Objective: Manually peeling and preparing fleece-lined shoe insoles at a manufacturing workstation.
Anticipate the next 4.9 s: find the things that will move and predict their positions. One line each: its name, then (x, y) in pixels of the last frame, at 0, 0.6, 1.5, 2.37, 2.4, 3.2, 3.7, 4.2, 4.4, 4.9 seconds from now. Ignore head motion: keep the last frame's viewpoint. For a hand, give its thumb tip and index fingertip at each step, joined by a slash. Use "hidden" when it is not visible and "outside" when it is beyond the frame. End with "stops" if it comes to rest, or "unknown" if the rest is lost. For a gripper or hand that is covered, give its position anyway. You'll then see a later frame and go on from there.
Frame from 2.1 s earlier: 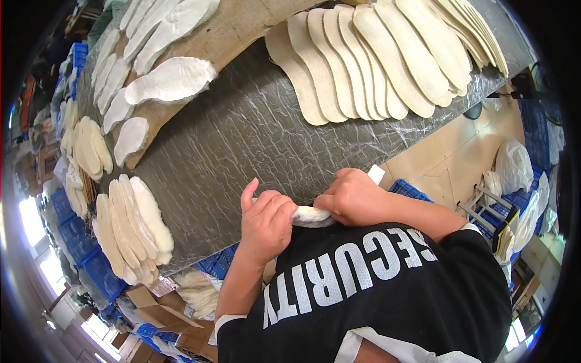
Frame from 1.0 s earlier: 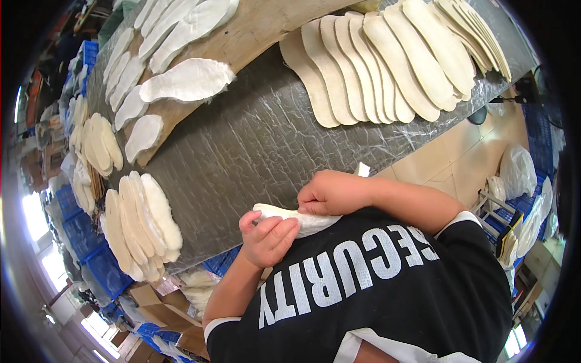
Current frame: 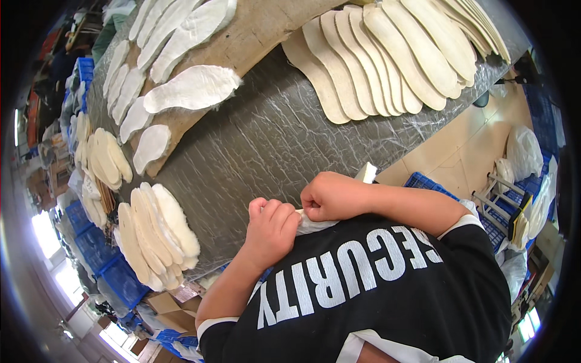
fleece-lined cream insole: (318, 221) (309, 223) (307, 229) (300, 226) (299, 226) (280, 179) (289, 179) (165, 224) (130, 255) (127, 252)
white fleece insole lining: (192, 89) (192, 89) (192, 89) (192, 89) (192, 89) (192, 89) (192, 89) (192, 89) (192, 89) (222, 127)
left hand: (294, 222)/(297, 215) (285, 227)/(289, 220) (288, 233)/(292, 231) (279, 230)/(272, 211) (282, 233)/(278, 215) (278, 192)/(263, 165) (278, 185)/(262, 169) (169, 245)/(165, 247) (135, 274)/(132, 273) (190, 200)/(183, 196)
right hand: (309, 215)/(312, 212) (305, 219)/(309, 216) (299, 221)/(303, 218) (303, 227)/(308, 219) (303, 227)/(309, 219) (293, 197)/(274, 164) (314, 171)/(301, 143) (330, 154)/(322, 137) (274, 127)/(256, 109) (287, 146)/(280, 145)

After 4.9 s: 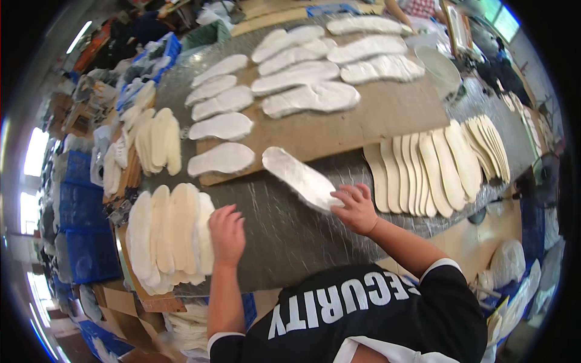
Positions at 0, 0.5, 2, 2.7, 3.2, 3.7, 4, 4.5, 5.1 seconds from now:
white fleece insole lining: (302, 179) (336, 235) (335, 231) (340, 255) (340, 255) (369, 223) (374, 221) stops
cream felt insole: (464, 159) (464, 159) (467, 149) (363, 217) (312, 239) (320, 239) stops
left hand: (241, 222)/(238, 216) (288, 252)/(291, 247) (306, 240)/(304, 237) (360, 270)/(338, 207) (307, 266)/(301, 239) (313, 267)/(315, 243) (312, 260)/(316, 236) stops
right hand: (339, 214)/(336, 211) (370, 252)/(367, 244) (484, 165)/(485, 163) (409, 188)/(399, 193) (384, 219)/(376, 217) (369, 228)/(362, 227) (369, 226)/(366, 230) stops

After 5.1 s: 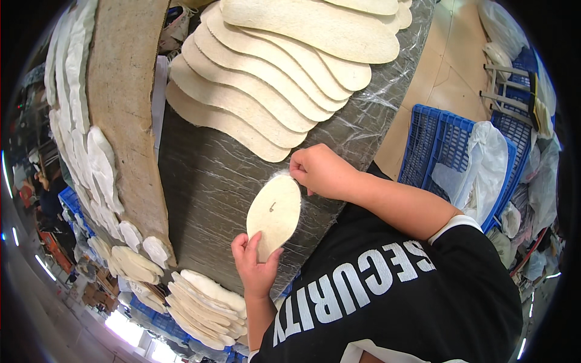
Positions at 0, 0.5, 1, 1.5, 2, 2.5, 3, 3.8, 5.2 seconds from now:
white fleece insole lining: (284, 177) (288, 172) (288, 172) (288, 172) (288, 172) (288, 172) (259, 206) (260, 200) (271, 227)
cream felt insole: (274, 213) (276, 211) (280, 210) (282, 208) (283, 208) (286, 212) (291, 215) (287, 213) (267, 235)
left hand: (282, 252)/(259, 236) (283, 250)/(260, 231) (286, 252)/(263, 231) (287, 250)/(265, 229) (288, 245)/(265, 225) (298, 247)/(273, 225) (267, 241)/(262, 237) (266, 230)/(263, 233) (268, 241)/(269, 236)
right hand: (292, 174)/(299, 178) (302, 170)/(300, 170) (328, 231)/(316, 225) (324, 237)/(306, 230) (323, 237)/(316, 231) (310, 220)/(294, 205) (319, 217)/(301, 200) (303, 235)/(282, 211) (271, 240)/(263, 237)

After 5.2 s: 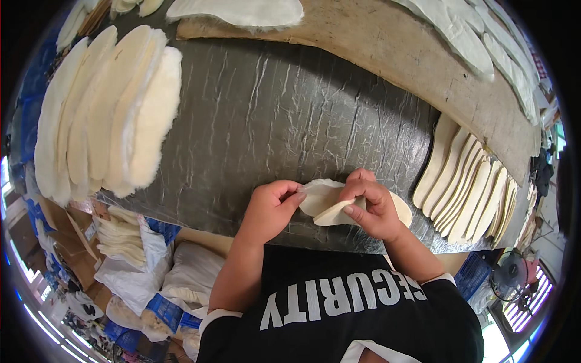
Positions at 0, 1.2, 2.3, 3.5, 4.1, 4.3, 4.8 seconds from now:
white fleece insole lining: (325, 195) (318, 194) (324, 189) (325, 203) (324, 216) (321, 220) (321, 222)
cream felt insole: (354, 210) (357, 207) (358, 209) (345, 218) (344, 224) stops
right hand: (342, 212)/(342, 202) (336, 200)/(338, 194) (333, 199)/(334, 192) (334, 221)/(333, 186) (327, 232)/(326, 208) (326, 234)/(330, 218) (335, 236)/(340, 227)

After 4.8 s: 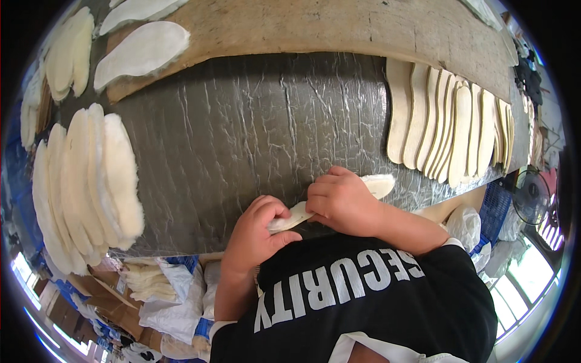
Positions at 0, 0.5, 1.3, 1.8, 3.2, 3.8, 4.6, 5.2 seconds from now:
white fleece insole lining: (301, 211) (310, 219) (307, 226) (313, 229) (299, 210) (291, 188) (343, 240) (292, 155)
cream felt insole: (322, 205) (332, 211) (334, 217) (335, 220) (330, 218) (328, 208) (333, 224) (316, 171)
left hand: (291, 231)/(285, 215) (292, 225)/(291, 224) (274, 245)/(272, 237) (272, 237)/(269, 237) (272, 234)/(268, 238) (282, 216)/(276, 203) (312, 246)/(308, 228) (311, 186)/(297, 167)
right hand: (315, 222)/(316, 213) (322, 230)/(329, 226) (326, 227)/(324, 226) (332, 236)/(325, 233) (312, 219)/(307, 207) (301, 203)/(298, 194) (293, 192)/(276, 204) (314, 130)/(302, 131)

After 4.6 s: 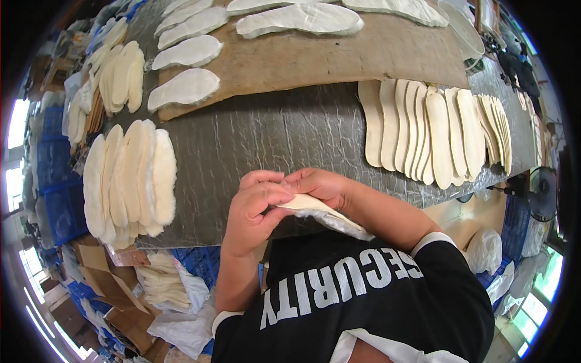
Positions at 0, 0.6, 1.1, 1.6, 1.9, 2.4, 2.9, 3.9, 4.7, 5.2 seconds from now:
white fleece insole lining: (322, 219) (286, 161) (315, 180) (322, 181) (323, 188) (323, 189) (321, 193) (314, 203) (309, 170) (278, 174)
cream felt insole: (313, 205) (305, 172) (319, 190) (323, 190) (324, 196) (326, 201) (323, 204) (307, 211) (306, 197) (280, 176)
left hand: (294, 216)/(289, 199) (300, 182)/(291, 171) (313, 199)/(299, 198) (324, 201)/(310, 201) (328, 214)/(307, 208) (314, 227)/(298, 211) (317, 218)/(309, 206) (317, 212)/(308, 210) (289, 186)/(288, 184) (207, 129)/(217, 123)
right hand: (285, 184)/(274, 195) (301, 142)/(294, 145) (332, 179)/(317, 163) (329, 194)/(315, 173) (341, 189)/(320, 183) (349, 183)/(326, 173) (329, 202)/(322, 182) (326, 213)/(323, 199) (308, 201)/(307, 184) (336, 169)/(298, 188)

